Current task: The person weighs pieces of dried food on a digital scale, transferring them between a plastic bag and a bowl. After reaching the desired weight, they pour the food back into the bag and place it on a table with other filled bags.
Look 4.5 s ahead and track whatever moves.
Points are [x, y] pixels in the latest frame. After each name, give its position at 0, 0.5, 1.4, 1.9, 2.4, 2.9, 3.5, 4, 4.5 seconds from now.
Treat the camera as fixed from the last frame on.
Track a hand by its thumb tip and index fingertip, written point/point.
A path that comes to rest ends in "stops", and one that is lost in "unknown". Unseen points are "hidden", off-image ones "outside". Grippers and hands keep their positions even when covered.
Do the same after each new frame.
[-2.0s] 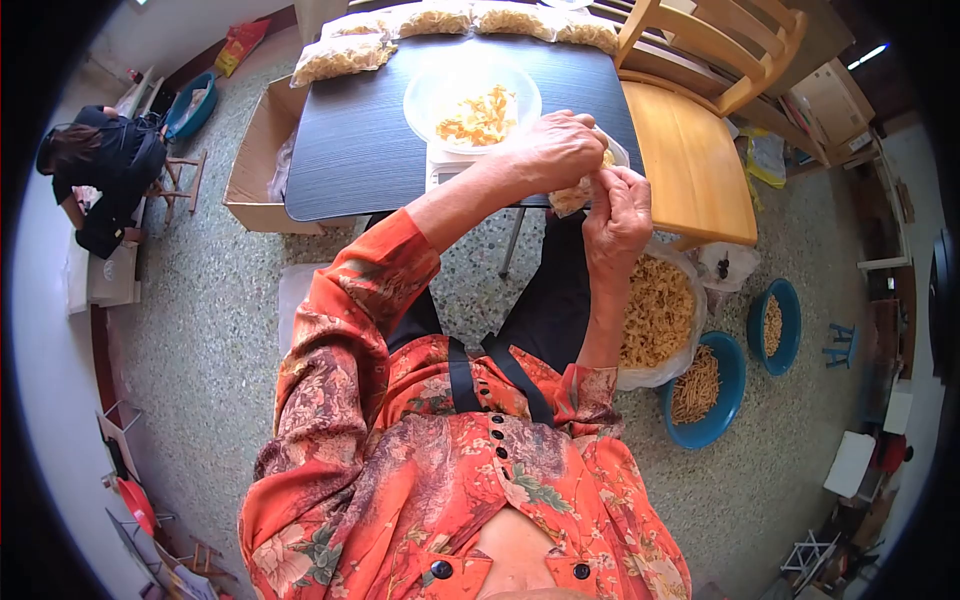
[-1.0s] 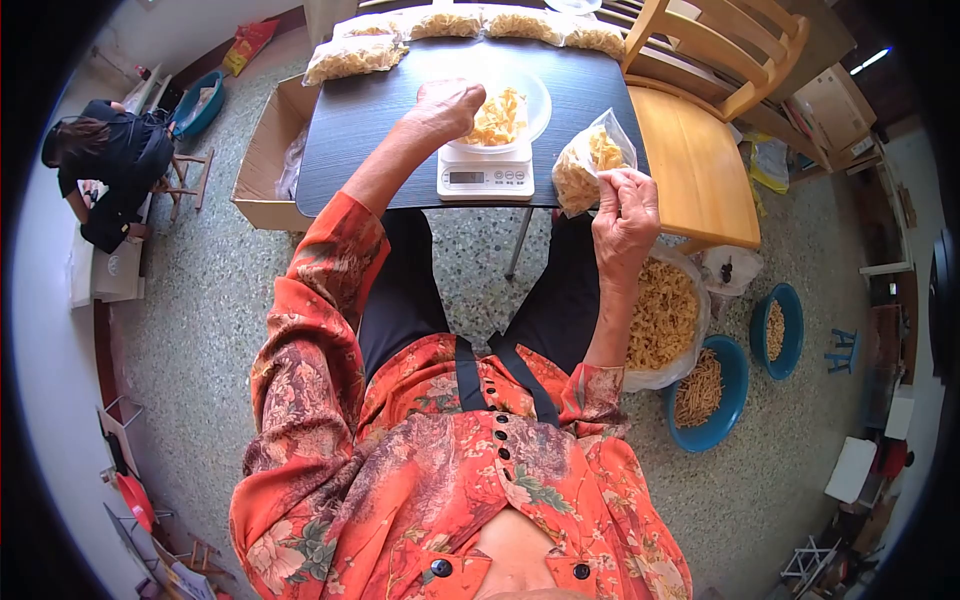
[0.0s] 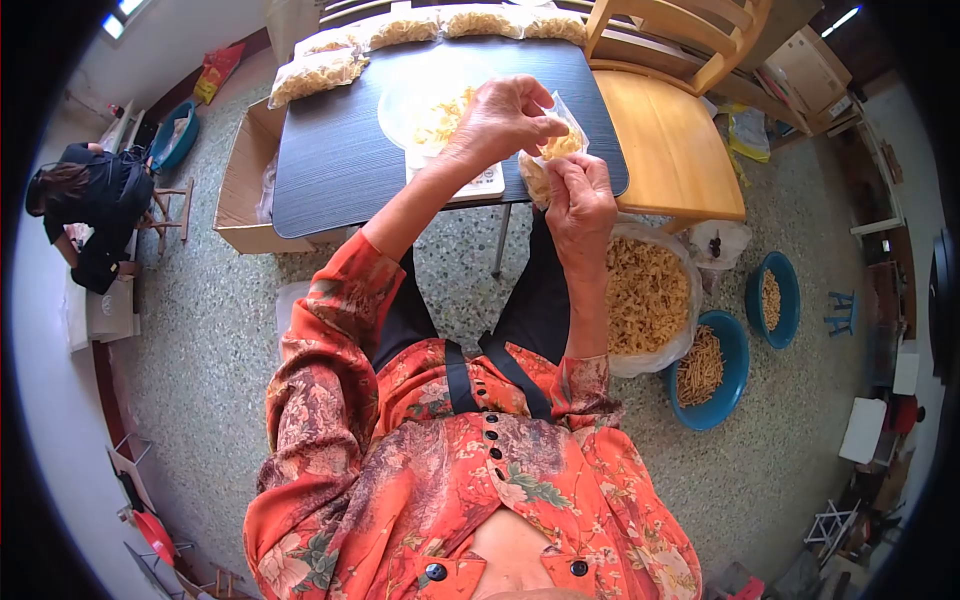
left hand: [562, 122]/[549, 110] [527, 148]/[559, 147] [468, 203]/[464, 191] [466, 198]/[462, 197] [554, 141]/[552, 134] [454, 104]/[455, 97] [461, 134]/[464, 128] [443, 70]/[443, 70] [555, 120]/[549, 109]

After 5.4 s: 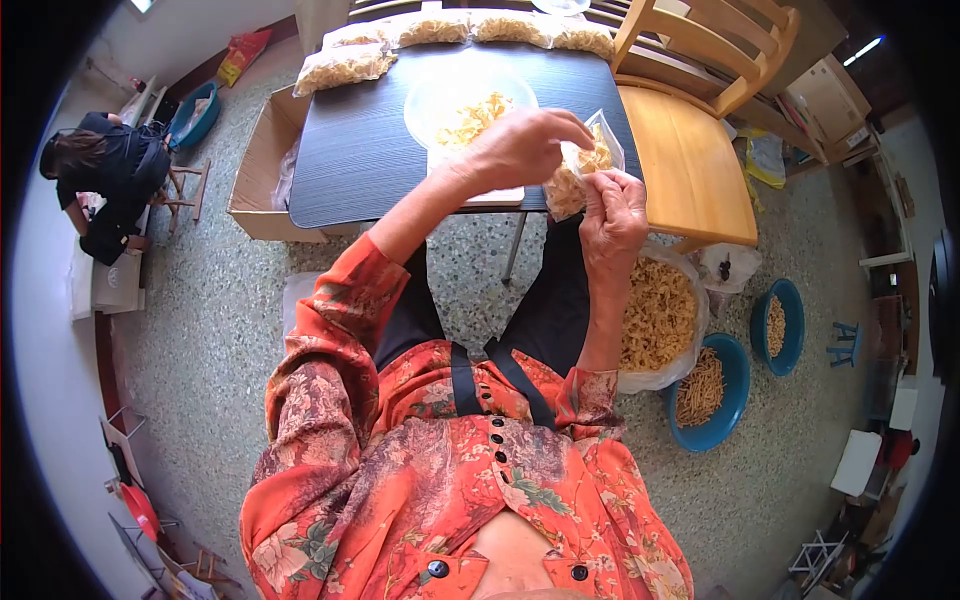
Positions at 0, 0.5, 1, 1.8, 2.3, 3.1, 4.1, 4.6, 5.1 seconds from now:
pinch of yellow dried food: hidden hidden hidden [472, 88] [538, 93] hidden hidden hidden hidden
left hand: [558, 147]/[587, 144] [475, 141]/[487, 113] [471, 125]/[478, 121] [470, 83]/[462, 80] [525, 86]/[523, 82] [574, 123]/[599, 125] [557, 145]/[566, 132] [458, 140]/[462, 122] [464, 125]/[463, 106]

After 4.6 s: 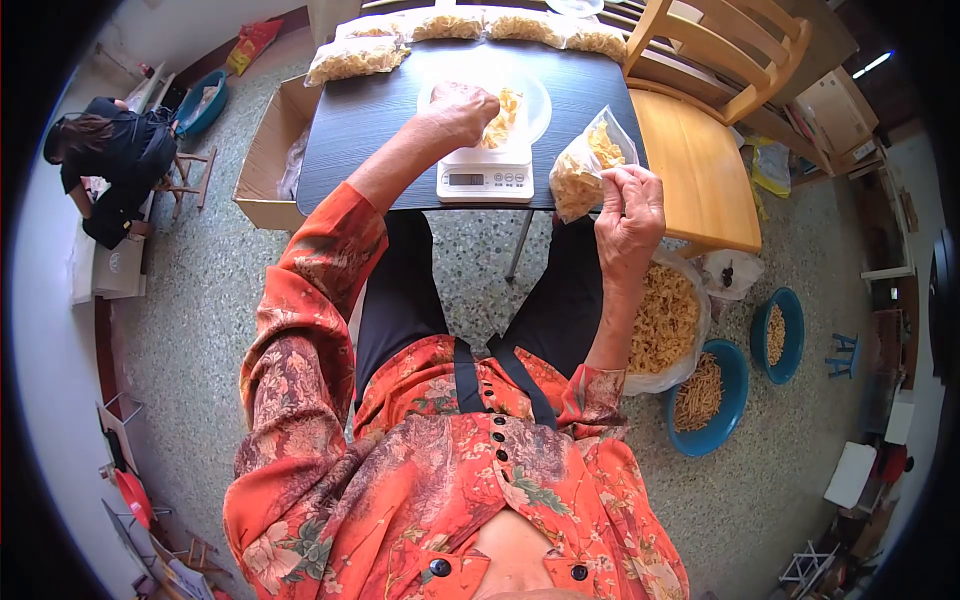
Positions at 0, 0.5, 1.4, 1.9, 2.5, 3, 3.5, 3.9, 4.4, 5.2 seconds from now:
pinch of yellow dried food: hidden hidden [497, 96] [590, 105] [610, 143] hidden hidden hidden hidden hidden
pinch of yellow dried food: hidden hidden hidden hidden hidden hidden hidden hidden [491, 126] [550, 76]
left hand: [470, 136]/[475, 118] [476, 121]/[476, 102] [487, 86]/[484, 83] [579, 95]/[577, 92] [602, 144]/[612, 131] [577, 171]/[593, 174] [528, 106]/[548, 101] [494, 108]/[522, 105] [482, 109]/[487, 109] [526, 54]/[540, 49]

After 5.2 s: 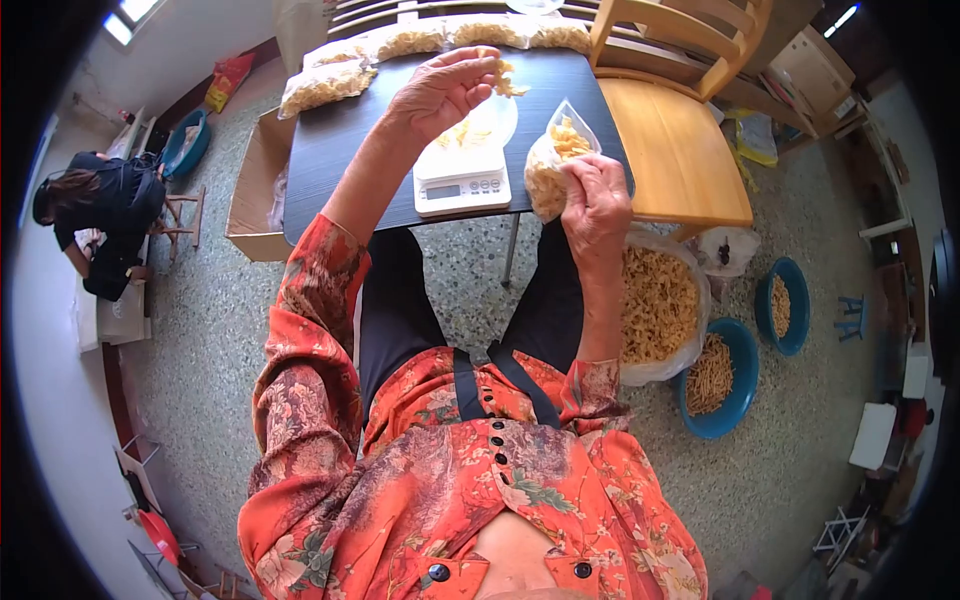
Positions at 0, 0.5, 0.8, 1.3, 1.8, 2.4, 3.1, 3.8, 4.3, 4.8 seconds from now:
clear plastic bag of dried food: [558, 162] [558, 174] [558, 187] [554, 181] [559, 166] [557, 167] [556, 166] [556, 167] [559, 183] [556, 186]
pinch of yellow dried food: [506, 78] [575, 151] hidden hidden hidden hidden hidden hidden hidden hidden
left hand: [478, 61]/[492, 53] [582, 140]/[581, 132] [579, 157]/[578, 155] [575, 150]/[581, 150] [447, 136]/[467, 105] [450, 141]/[459, 114] [450, 124]/[454, 119] [550, 117]/[550, 116] [565, 146]/[569, 147] [580, 149]/[577, 148]

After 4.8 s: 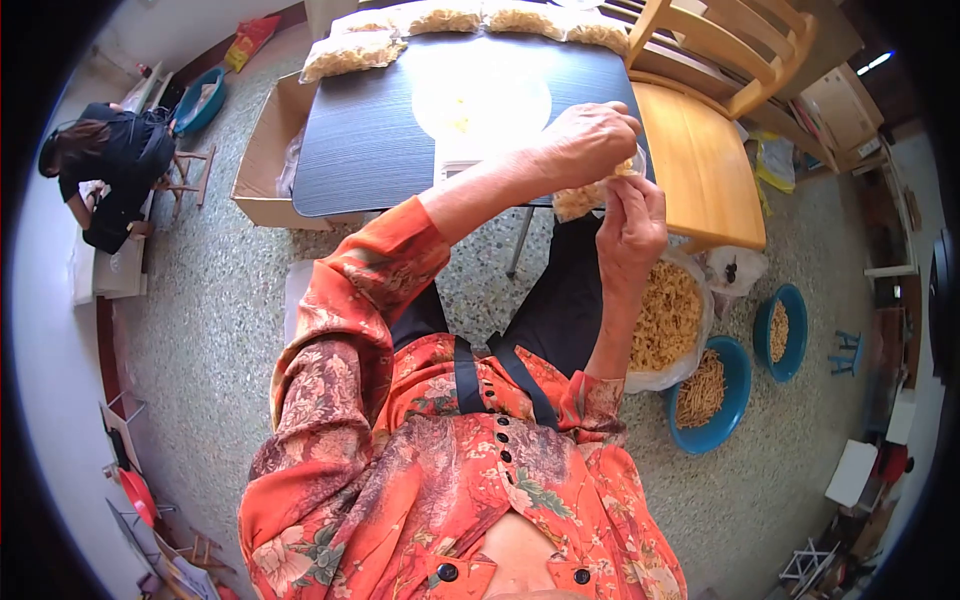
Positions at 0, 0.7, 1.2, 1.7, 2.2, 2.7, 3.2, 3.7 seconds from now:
clear plastic bag of dried food: [588, 187] [595, 169] [592, 167] [592, 167] [591, 167] [592, 167] [594, 170] [592, 185]
left hand: [615, 153]/[613, 152] [470, 95]/[477, 93] [469, 107]/[474, 107] [479, 146]/[485, 104] [499, 126]/[500, 111] [495, 109]/[498, 111] [610, 121]/[609, 116] [606, 155]/[606, 152]

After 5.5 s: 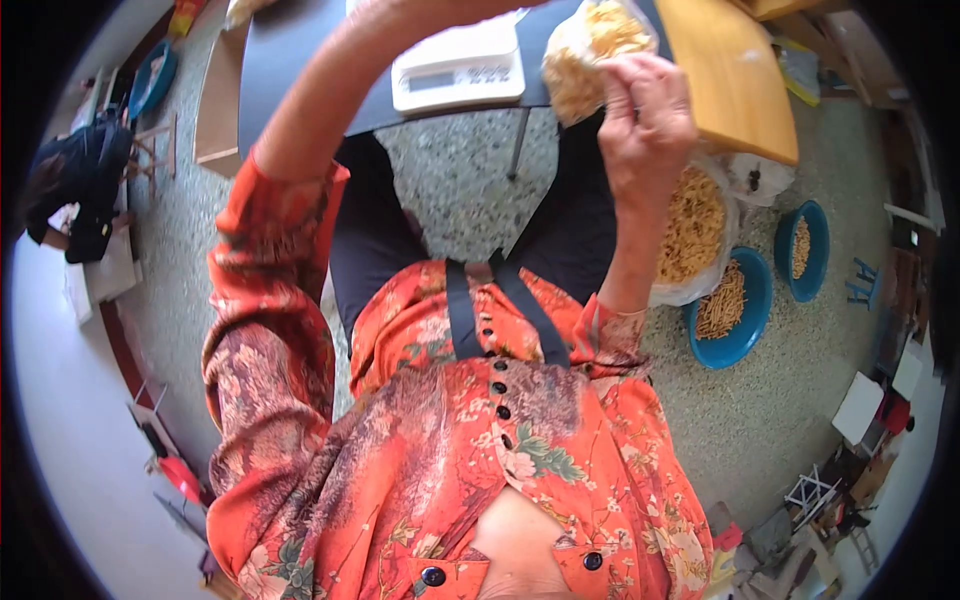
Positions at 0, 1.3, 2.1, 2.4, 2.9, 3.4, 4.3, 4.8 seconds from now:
clear plastic bag of dried food: hidden [646, 58] [629, 48] [616, 55] [635, 24] [627, 26] [615, 39] [680, 15]

